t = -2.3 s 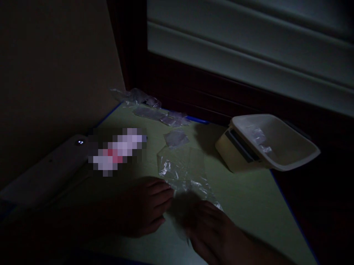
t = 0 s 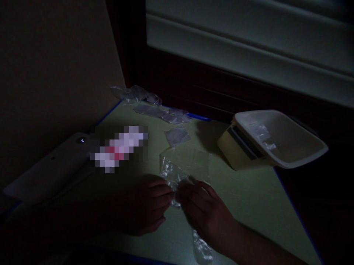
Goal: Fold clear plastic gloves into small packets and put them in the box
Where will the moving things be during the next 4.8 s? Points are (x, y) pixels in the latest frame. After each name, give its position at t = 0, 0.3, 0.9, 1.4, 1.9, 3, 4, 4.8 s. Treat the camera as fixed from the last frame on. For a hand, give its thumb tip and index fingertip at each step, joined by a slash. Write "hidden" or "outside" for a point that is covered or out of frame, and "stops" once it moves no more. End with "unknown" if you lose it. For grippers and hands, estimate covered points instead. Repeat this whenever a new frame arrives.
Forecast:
clear plastic glove: (183, 182) (182, 180) (188, 189) (192, 193) (191, 192) (191, 193) (190, 193) (187, 183)
left hand: (168, 218)/(167, 210) (168, 226)/(167, 212) (170, 213)/(173, 204) (181, 219)/(178, 211) (178, 216)/(178, 210) (178, 220)/(176, 215) (178, 222)/(178, 214) (179, 226)/(178, 209)
right hand: (187, 207)/(176, 199) (185, 208)/(172, 196) (203, 221)/(192, 214) (197, 263)/(187, 245) (198, 250)/(190, 242) (200, 195)/(194, 194) (201, 188)/(194, 180) (200, 201)/(188, 193)

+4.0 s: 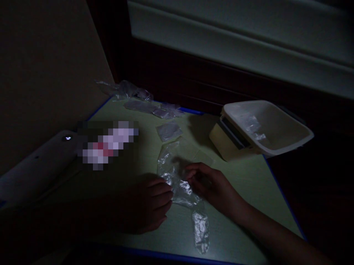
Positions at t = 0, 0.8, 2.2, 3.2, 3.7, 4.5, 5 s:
clear plastic glove: (180, 185) (179, 177) (183, 176) (183, 171) (178, 174) (176, 181) (180, 181)
left hand: (169, 214)/(169, 206) (170, 218)/(170, 202) (169, 224)/(174, 208) (171, 214)/(173, 203) (166, 196)/(166, 184) (156, 184)/(156, 172) (163, 188)/(161, 179)
right hand: (190, 180)/(184, 173) (191, 193)/(180, 186) (193, 230)/(181, 225) (192, 201)/(187, 202) (197, 204)/(183, 196) (203, 204)/(187, 196) (204, 192)/(192, 180)

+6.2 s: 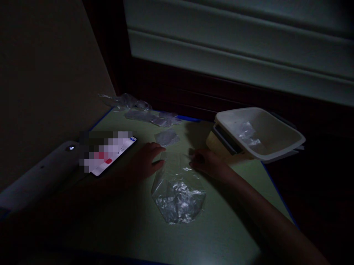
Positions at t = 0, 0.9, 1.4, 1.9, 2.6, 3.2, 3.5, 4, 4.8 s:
left hand: (162, 160)/(165, 151) (161, 162)/(161, 164) (159, 165)/(159, 165) (158, 165)/(160, 169) (156, 168)/(163, 169) (153, 177)/(162, 176) (160, 171)/(163, 169) (157, 169)/(161, 160) (157, 173)/(158, 171)
right hand: (191, 164)/(192, 161) (192, 165)/(193, 159) (194, 166)/(197, 169) (199, 165)/(196, 169) (178, 194)/(173, 179) (186, 174)/(186, 164) (185, 175)/(183, 164) (189, 173)/(192, 172) (187, 176)/(186, 167)

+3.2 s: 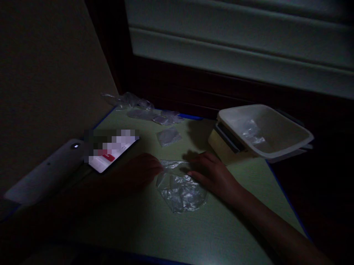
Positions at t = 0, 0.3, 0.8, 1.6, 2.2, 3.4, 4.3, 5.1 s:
clear plastic glove: (180, 188) (179, 188) (181, 187) (177, 184) (178, 185) (174, 182) (173, 182) (171, 183)
left hand: (155, 175)/(163, 174) (162, 169)/(164, 167) (159, 167)/(162, 158) (159, 171)/(160, 169) (157, 173)/(159, 176) (157, 187)/(155, 188) (157, 180)/(162, 173) (156, 182)/(157, 185)
right hand: (188, 172)/(188, 163) (187, 173)/(185, 162) (191, 171)/(194, 170) (189, 174)/(188, 165) (195, 171)/(192, 175) (187, 178)/(181, 161) (184, 182)/(182, 173) (192, 187)/(180, 174)

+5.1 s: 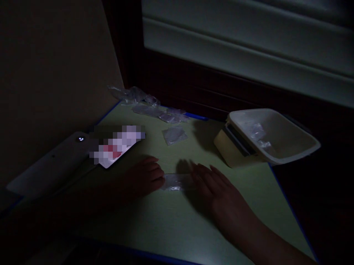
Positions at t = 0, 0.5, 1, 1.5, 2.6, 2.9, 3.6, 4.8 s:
left hand: (162, 180)/(162, 183) (158, 199)/(170, 188) (157, 216)/(167, 191) (167, 211)/(174, 211) (173, 195)/(174, 193) (172, 195)/(171, 196) (173, 183)/(167, 189) (164, 194)/(170, 192)
right hand: (199, 187)/(187, 173) (170, 222)/(169, 183) (197, 202)/(193, 177) (193, 198)/(180, 190) (189, 197)/(181, 192) (187, 203)/(181, 196) (186, 193)/(185, 190) (184, 200)/(176, 191)

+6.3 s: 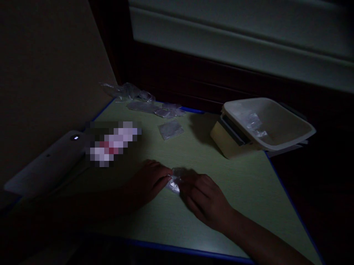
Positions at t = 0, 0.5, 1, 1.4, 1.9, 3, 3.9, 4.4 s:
clear plastic glove: (175, 183) (175, 189) (172, 188) (171, 189) (170, 187) (174, 182) (177, 180) (173, 172)
left hand: (169, 176)/(172, 178) (173, 181)/(175, 180) (174, 177)/(176, 179) (170, 181)/(178, 182) (169, 178)/(177, 181) (173, 181)/(174, 176) (172, 188)/(176, 188) (166, 172)/(169, 170)
right hand: (185, 193)/(177, 188) (179, 197)/(175, 195) (180, 197)/(178, 196) (182, 197)/(174, 196) (185, 194)/(178, 189) (182, 192)/(177, 187) (183, 179)/(184, 173) (177, 174)/(184, 169)

